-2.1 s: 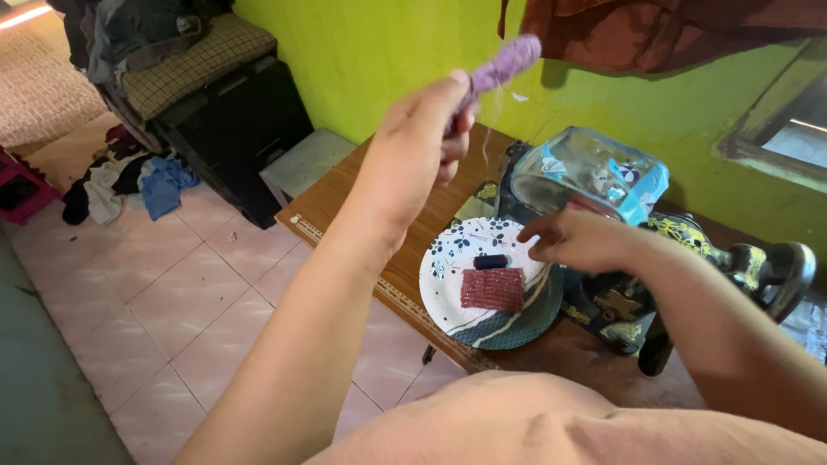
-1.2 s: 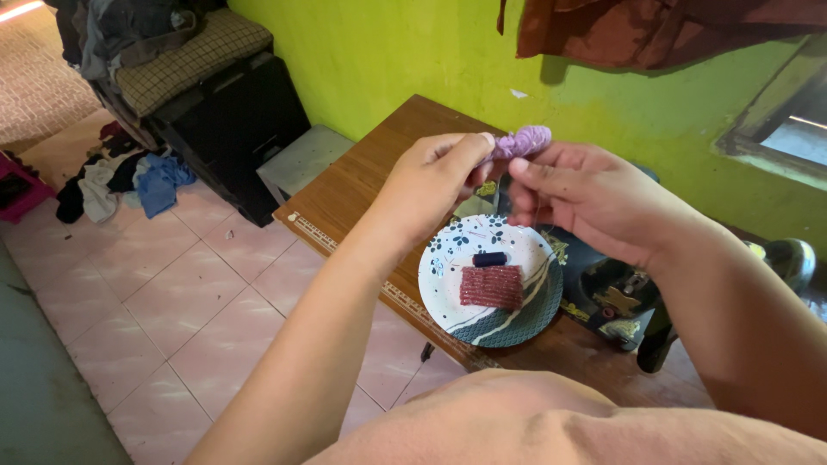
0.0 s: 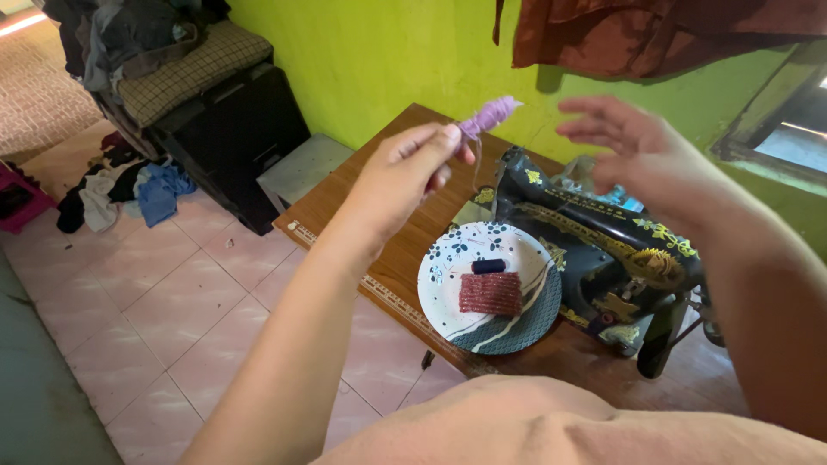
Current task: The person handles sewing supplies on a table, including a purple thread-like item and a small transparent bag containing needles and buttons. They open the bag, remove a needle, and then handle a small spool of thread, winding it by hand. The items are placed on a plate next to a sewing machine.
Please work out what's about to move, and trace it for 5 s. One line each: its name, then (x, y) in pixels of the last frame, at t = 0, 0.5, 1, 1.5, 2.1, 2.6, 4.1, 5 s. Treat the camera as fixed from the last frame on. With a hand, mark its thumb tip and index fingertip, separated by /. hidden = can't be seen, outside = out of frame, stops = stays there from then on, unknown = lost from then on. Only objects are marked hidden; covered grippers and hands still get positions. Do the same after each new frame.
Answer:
purple yarn bundle: (478, 124) (495, 155) (493, 148) (478, 168) (505, 151) (525, 200) (518, 134) (542, 167)
left hand: (453, 131)/(469, 164) (499, 170)/(490, 179) (478, 151)/(475, 153) (501, 173)/(485, 163) (506, 157)/(490, 153) (526, 200)/(530, 177) (488, 145)/(497, 135) (522, 179)/(516, 152)
right hand: (592, 184)/(561, 110) (515, 195)/(491, 196) (529, 183)/(520, 184) (520, 189)/(516, 183) (514, 188)/(500, 194) (543, 129)/(541, 126) (515, 158)/(503, 157) (556, 132)/(542, 136)

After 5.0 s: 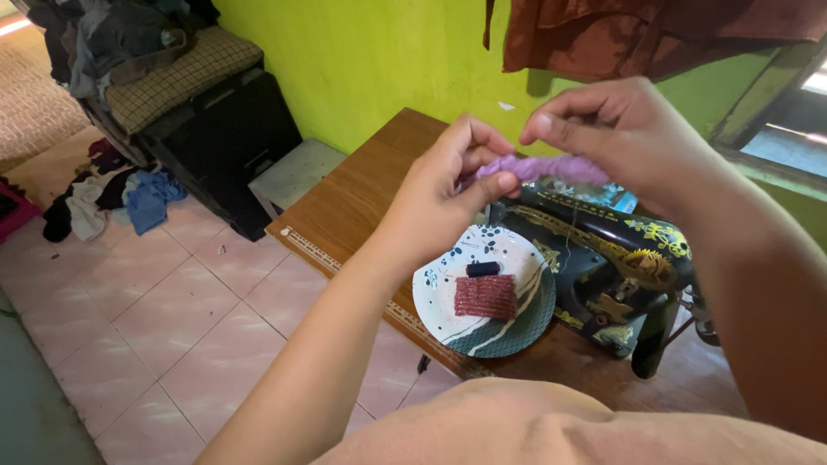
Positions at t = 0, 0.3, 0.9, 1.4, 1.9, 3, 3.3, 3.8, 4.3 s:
purple yarn bundle: (532, 168) (519, 133) (529, 179) (467, 166) (545, 162) (527, 150) (467, 161) (538, 191) (503, 152)
left hand: (513, 180)/(507, 153) (507, 147)/(499, 131) (522, 185)/(518, 166) (499, 162)/(491, 149) (512, 168)/(507, 151) (489, 147)/(471, 145) (478, 160)/(465, 160) (504, 178)/(499, 163) (477, 155)/(468, 149)
right hand: (546, 133)/(532, 137) (508, 185)/(504, 192) (543, 144)/(536, 147) (503, 200)/(494, 197) (536, 168)/(523, 162) (514, 174)/(506, 183) (487, 201)/(478, 203) (520, 160)/(504, 157) (484, 202)/(473, 212)

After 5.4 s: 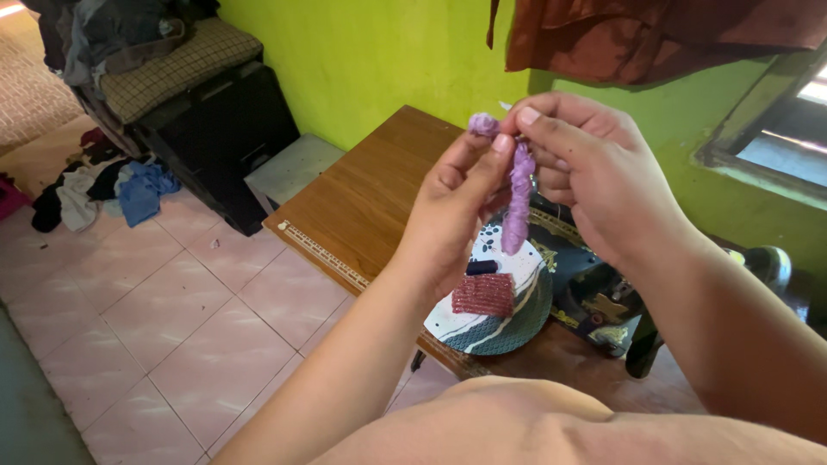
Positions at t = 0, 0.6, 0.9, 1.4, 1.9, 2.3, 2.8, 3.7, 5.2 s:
purple yarn bundle: (519, 174) (510, 98) (527, 198) (529, 146) (575, 240) (580, 167) (547, 198) (555, 156) (587, 227)
left hand: (502, 144)/(515, 131) (493, 123)/(504, 126) (527, 207)/(509, 195) (506, 145)/(510, 153) (572, 233)/(552, 239) (560, 163)/(553, 178) (576, 174)/(579, 182) (531, 160)/(538, 175) (557, 218)/(555, 235)
right hand: (530, 112)/(516, 132) (556, 142)/(543, 160) (551, 162)/(545, 184) (546, 168)/(536, 189) (587, 170)/(575, 187) (577, 186)/(570, 178) (608, 181)/(595, 186) (572, 175)/(557, 180) (585, 137)/(579, 155)

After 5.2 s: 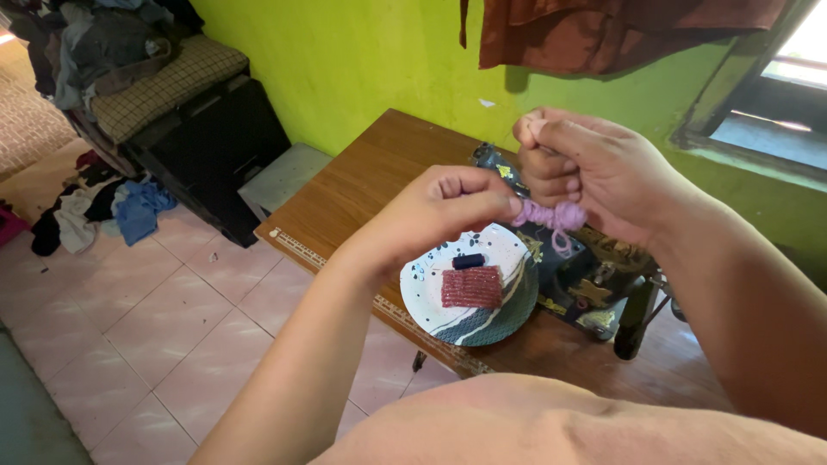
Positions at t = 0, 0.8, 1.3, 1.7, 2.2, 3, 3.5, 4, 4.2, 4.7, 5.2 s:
purple yarn bundle: (540, 214) (465, 136) (487, 154) (493, 148) (459, 171) (473, 302) (474, 318) (486, 324) stops
left hand: (511, 207)/(512, 224) (457, 136)/(464, 129) (490, 150)/(497, 152) (490, 154)/(494, 148) (452, 183)/(450, 169) (448, 306)/(446, 298) (447, 324)/(443, 315) (429, 321)/(433, 313) (431, 304)/(436, 295) (484, 232)/(487, 223) (552, 166)/(559, 154)
right hand: (533, 130)/(528, 147) (512, 137)/(508, 148) (520, 132)/(511, 135) (518, 140)/(505, 146) (500, 195)/(493, 188) (498, 307)/(498, 298) (504, 327)/(502, 318) (507, 306)/(504, 300) (506, 289)/(502, 284) (524, 225)/(517, 215) (588, 183)/(583, 176)

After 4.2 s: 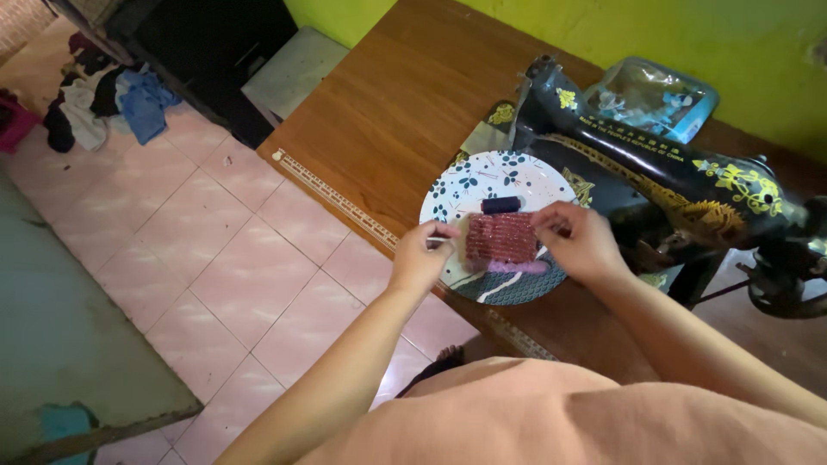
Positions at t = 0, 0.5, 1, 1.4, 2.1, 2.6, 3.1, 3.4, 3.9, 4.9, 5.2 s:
clear plastic pouch with blue trim: (650, 102) (650, 102) (650, 102) (669, 97) (632, 79) (648, 32) (559, 46) (559, 95) (564, 161) (512, 179) (485, 176)
left hand: (452, 244)/(457, 234) (522, 169)/(527, 157) (628, 78)/(642, 60) (634, 92)/(641, 80) (626, 71)/(634, 63) (599, 20)/outside (552, 42)/(515, 24) (487, 101)/(491, 53) (494, 119)/(511, 78) (457, 168)/(462, 130) (441, 166)/(445, 153)
right hand: (540, 231)/(536, 224) (575, 161)/(567, 147) (669, 99)/(663, 87) (635, 133)/(638, 123) (641, 113)/(650, 98) (671, 49)/(690, 24) (557, 117)/(568, 98) (640, 7)/outside (617, 91)/(590, 82) (530, 171)/(518, 157) (490, 171)/(480, 159)

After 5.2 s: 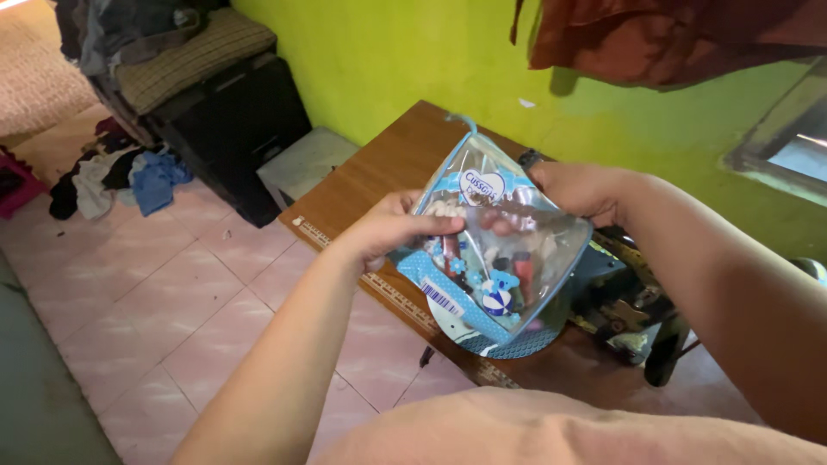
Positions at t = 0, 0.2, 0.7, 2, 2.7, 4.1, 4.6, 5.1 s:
clear plastic pouch with blue trim: (494, 239) (478, 244) (455, 227) (410, 200) (411, 202) (420, 205) stops
small screwdriver with clear handle: hidden hidden (521, 111) (532, 133) (535, 131) (534, 105) (544, 140) (553, 135)
left hand: (459, 227)/(458, 220) (454, 229)/(452, 217) (425, 230)/(416, 211) (380, 198)/(385, 194) (381, 198)/(389, 196) (386, 199)/(392, 199) (392, 201)/(400, 200) (389, 200)/(399, 197)
right hand: (498, 235)/(486, 228) (470, 235)/(458, 211) (540, 95)/(532, 97) (593, 85)/(578, 101) (596, 85)/(586, 94) (567, 142)/(573, 145) (549, 182)/(537, 164) (557, 179)/(547, 166)

